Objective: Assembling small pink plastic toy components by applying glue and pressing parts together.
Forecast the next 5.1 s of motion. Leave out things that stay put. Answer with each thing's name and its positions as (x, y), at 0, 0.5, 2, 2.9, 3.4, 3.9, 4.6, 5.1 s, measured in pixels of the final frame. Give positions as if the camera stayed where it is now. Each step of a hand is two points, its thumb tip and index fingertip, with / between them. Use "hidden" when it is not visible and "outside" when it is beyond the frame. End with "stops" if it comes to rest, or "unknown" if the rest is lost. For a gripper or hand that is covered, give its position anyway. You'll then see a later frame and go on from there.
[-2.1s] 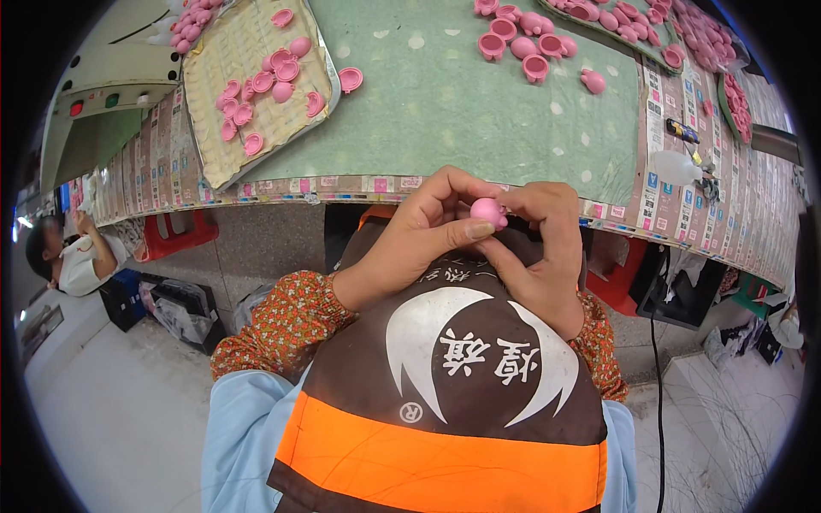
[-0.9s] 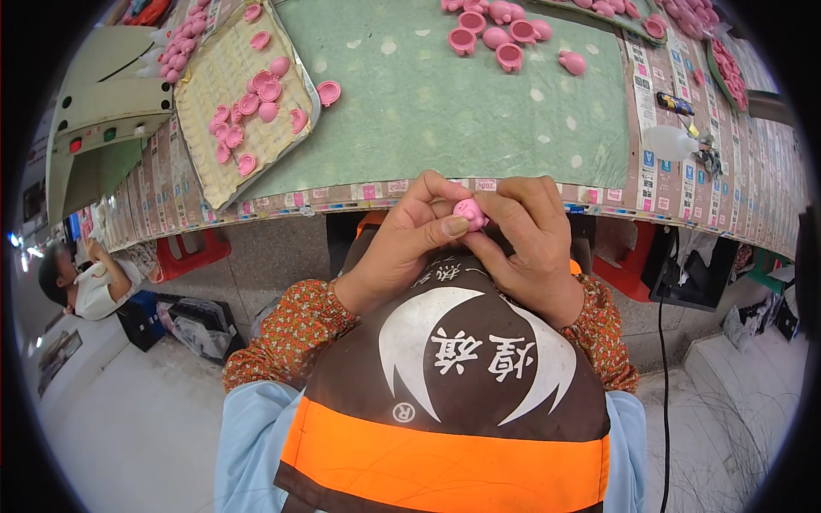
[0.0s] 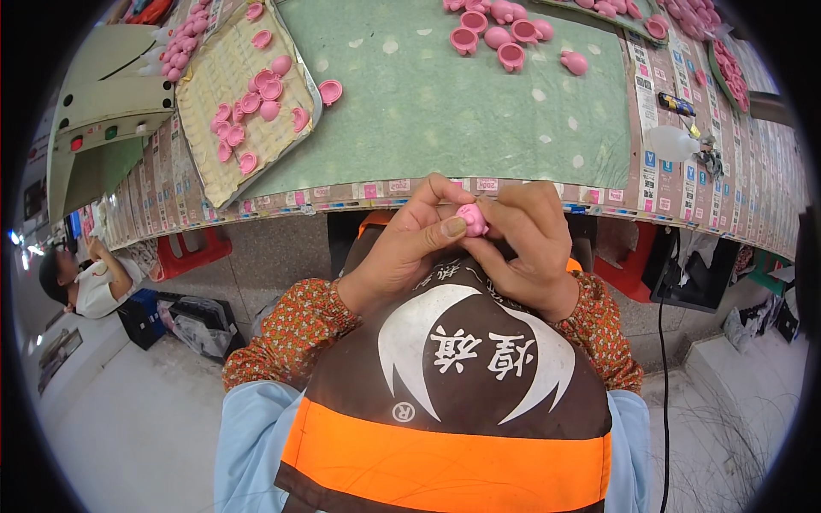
pink round plastic toy: (472, 219) (470, 222) outside outside outside hidden hidden hidden
white glue squeeze bottle: (668, 142) (668, 142) (668, 142) (654, 162) (579, 171) (531, 174) (547, 195) (551, 260)
pink plastic half shell: (331, 92) (331, 92) (331, 92) (339, 98) (344, 101) (479, 184) (459, 183) (463, 187)
left hand: (459, 217)/(465, 199) (456, 211)/(463, 196) outside (335, 90)/(324, 80) (340, 96)/(331, 89) (474, 179)/(476, 166) (433, 169)/(477, 167) (438, 184)/(478, 166)
right hand: (469, 235)/(481, 207) (468, 238)/(476, 205) (673, 172)/(702, 167) (645, 154)/(654, 138) (560, 176)/(575, 146) (490, 185)/(517, 148) (533, 205)/(552, 161) (519, 271)/(550, 227)

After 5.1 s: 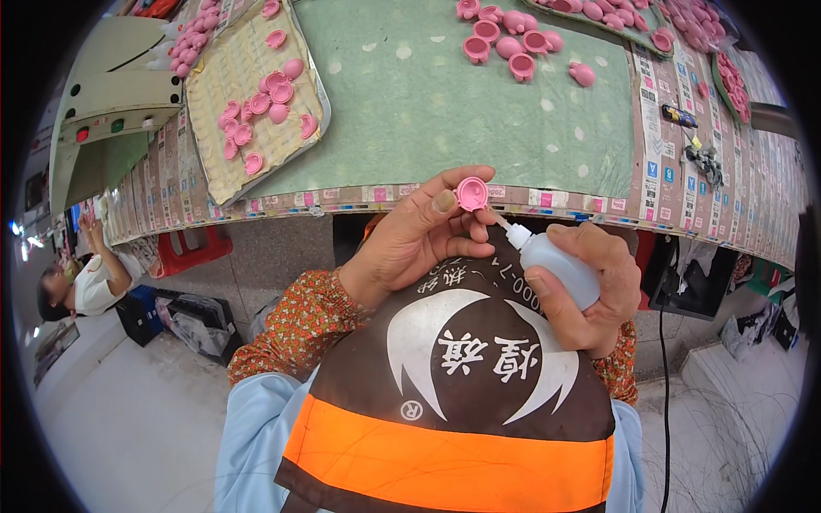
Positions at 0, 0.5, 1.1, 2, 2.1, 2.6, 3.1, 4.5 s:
white glue squeeze bottle: (557, 267) (544, 269) (554, 259) (555, 264) (554, 263) (543, 264) (553, 261) (675, 161)
left hand: (448, 190)/(486, 173) (460, 200)/(491, 178) (468, 209)/(495, 186) (456, 191)/(485, 175) (457, 191)/(486, 174) (464, 199)/(486, 172) (464, 199)/(483, 171) (455, 193)/(490, 179)
right hand: (526, 276)/(557, 235) (521, 269)/(541, 242) (533, 257)/(553, 232) (533, 261)/(553, 236) (533, 263)/(552, 238) (522, 262)/(538, 239) (533, 260)/(551, 235) (668, 159)/(689, 153)

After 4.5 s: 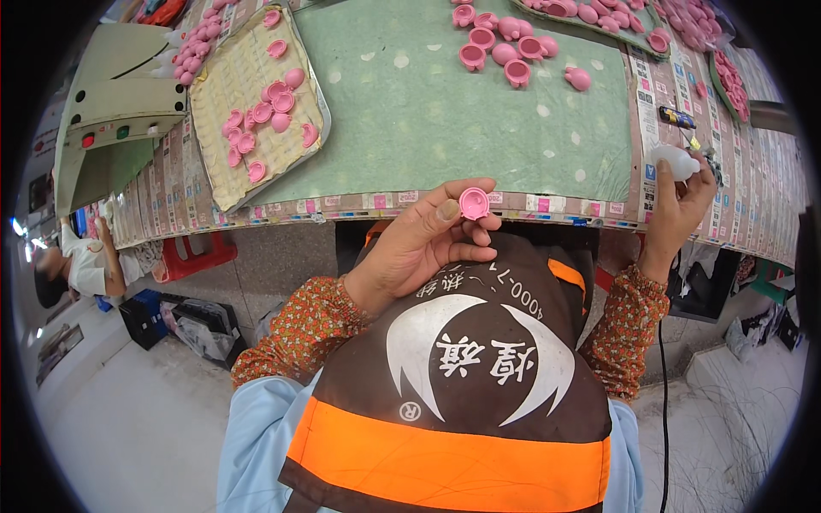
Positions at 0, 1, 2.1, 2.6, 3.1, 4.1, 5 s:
pink plastic half shell: (473, 204) (470, 197) (480, 208) (478, 216) (481, 225) (487, 223) (485, 220)
pink plastic half shell: (579, 78) (580, 100) (497, 208) (486, 218) (485, 226) (493, 223) (491, 220)
left hand: (453, 199)/(488, 185) (450, 200)/(480, 179) (474, 216)/(490, 183) (478, 227)/(484, 194) (478, 239)/(478, 210) (485, 236)/(492, 201) (479, 224)/(481, 201)
right hand: (666, 161)/(688, 155) (604, 122)/(585, 96) (503, 230)/(516, 197) (495, 236)/(508, 204) (493, 249)/(501, 220) (492, 244)/(506, 205) (495, 230)/(504, 202)

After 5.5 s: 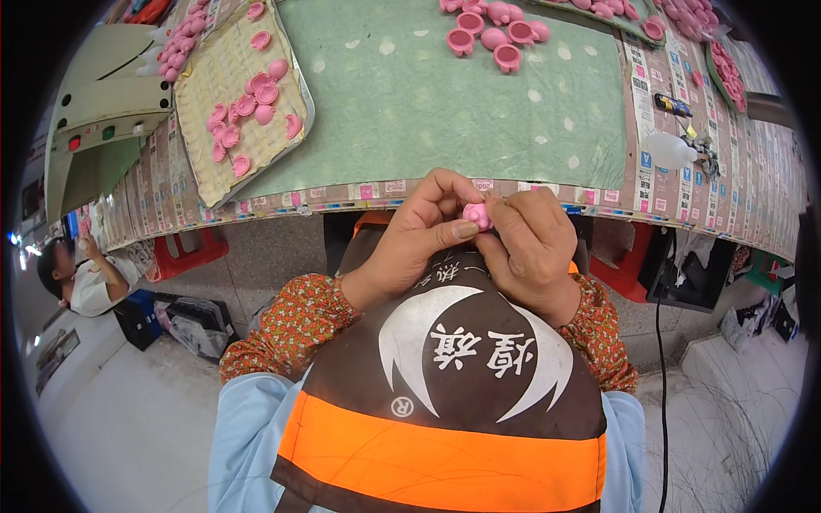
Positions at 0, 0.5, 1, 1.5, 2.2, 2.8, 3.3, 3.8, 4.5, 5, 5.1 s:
white glue squeeze bottle: (668, 150) (668, 150) (668, 150) (668, 150) (667, 153) (671, 161) (550, 176) (528, 183) (557, 246) (540, 265) (540, 265)
pink plastic half shell: (473, 215) (472, 217) (470, 215) outside outside outside hidden hidden hidden hidden hidden
pink plastic half shell: (480, 215) (478, 217) (475, 214) outside outside outside hidden hidden hidden hidden hidden
pink plastic half shell: (266, 92) (266, 92) (266, 92) hidden hidden (260, 96) (375, 129) (485, 201) (463, 194) (468, 199) (470, 201)
left hand: (473, 226)/(474, 196) (473, 225)/(473, 201) (477, 223)/(478, 192) outside outside (269, 101)/(268, 84) (375, 120)/(391, 101) (470, 199)/(482, 178) (442, 190)/(479, 173) (449, 199)/(479, 176) (453, 201)/(481, 178)
right hand: (486, 228)/(490, 205) (484, 234)/(487, 204) (480, 231)/(481, 201) (623, 192)/(639, 177) (665, 157)/(687, 151) (670, 158)/(677, 145) (508, 189)/(548, 133) (496, 195)/(518, 154) (541, 257)/(568, 211) (517, 271)/(540, 237) (516, 269)/(538, 239)

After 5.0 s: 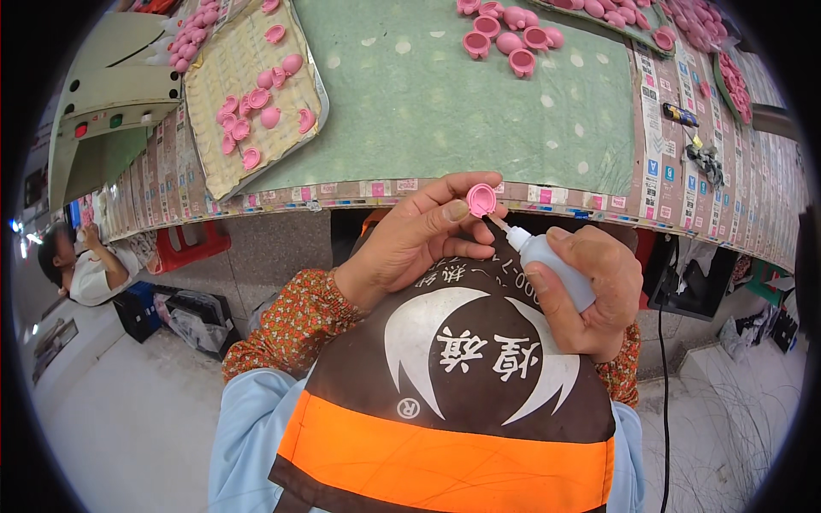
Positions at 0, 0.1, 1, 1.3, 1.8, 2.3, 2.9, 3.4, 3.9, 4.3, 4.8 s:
white glue squeeze bottle: (554, 265) (553, 266) (561, 256) (557, 261) (551, 264) (550, 262) (552, 260) (640, 184) (662, 144) stops
pink plastic half shell: (481, 200) (483, 201) (488, 206) (483, 199) (481, 197) (481, 198) (483, 199) (484, 196) (478, 193) (475, 192) (464, 186)
pink plastic half shell: (521, 62) (521, 62) (521, 62) (521, 62) (521, 62) (521, 62) (521, 62) (521, 62) (521, 62) (521, 62) (541, 121)
left hand: (463, 199)/(491, 177) (467, 201)/(493, 180) (476, 207)/(501, 185) (467, 202)/(489, 176) (468, 205)/(487, 171) (468, 205)/(485, 175) (471, 205)/(488, 177) (464, 198)/(489, 172) (462, 196)/(489, 172) (458, 195)/(487, 171) (449, 189)/(477, 164)
right hand: (528, 272)/(553, 239) (527, 270)/(550, 241) (542, 253)/(563, 228) (538, 259)/(559, 237) (529, 265)/(551, 240) (528, 263)/(549, 238) (533, 259)/(552, 236) (630, 179)/(654, 156) (671, 150)/(697, 147) (531, 78)/(543, 48) (559, 127)/(545, 98)

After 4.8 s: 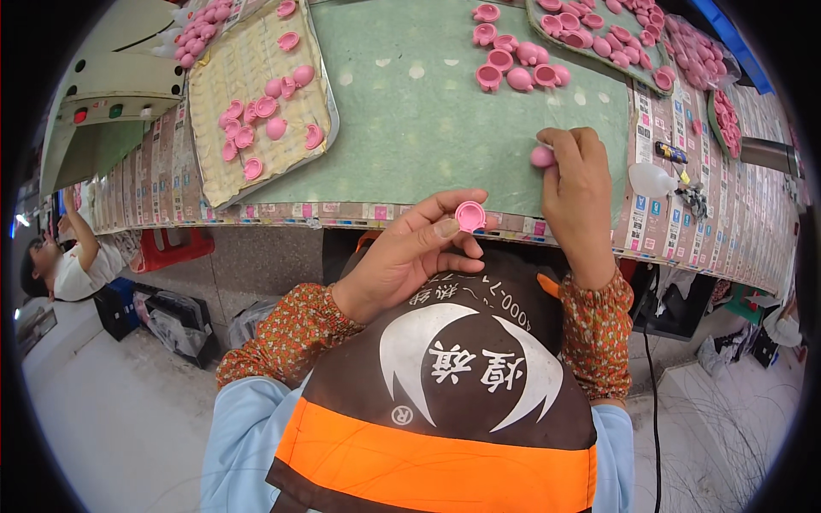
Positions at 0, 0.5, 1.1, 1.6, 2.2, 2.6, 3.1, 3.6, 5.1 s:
pink plastic half shell: (470, 217) (469, 219) (482, 232) (479, 236) (483, 239) (486, 246) (479, 240) stops
pink plastic half shell: (543, 156) (536, 176) (498, 237) (492, 236) (489, 243) stops
left hand: (453, 218)/(478, 194) (456, 224)/(478, 196) (477, 246)/(484, 211) (476, 251)/(483, 215) (476, 259)/(478, 222) (477, 260)/(480, 230) (487, 261)/(489, 221) (475, 247)/(486, 218) (474, 247)/(478, 222)
right hand: (558, 163)/(549, 134) (548, 191)/(547, 160) (495, 257)/(510, 224) (492, 262)/(501, 223) (493, 262)/(502, 227) (493, 266)/(500, 237) (494, 260)/(502, 235) (479, 261)/(505, 227) (481, 257)/(495, 226)

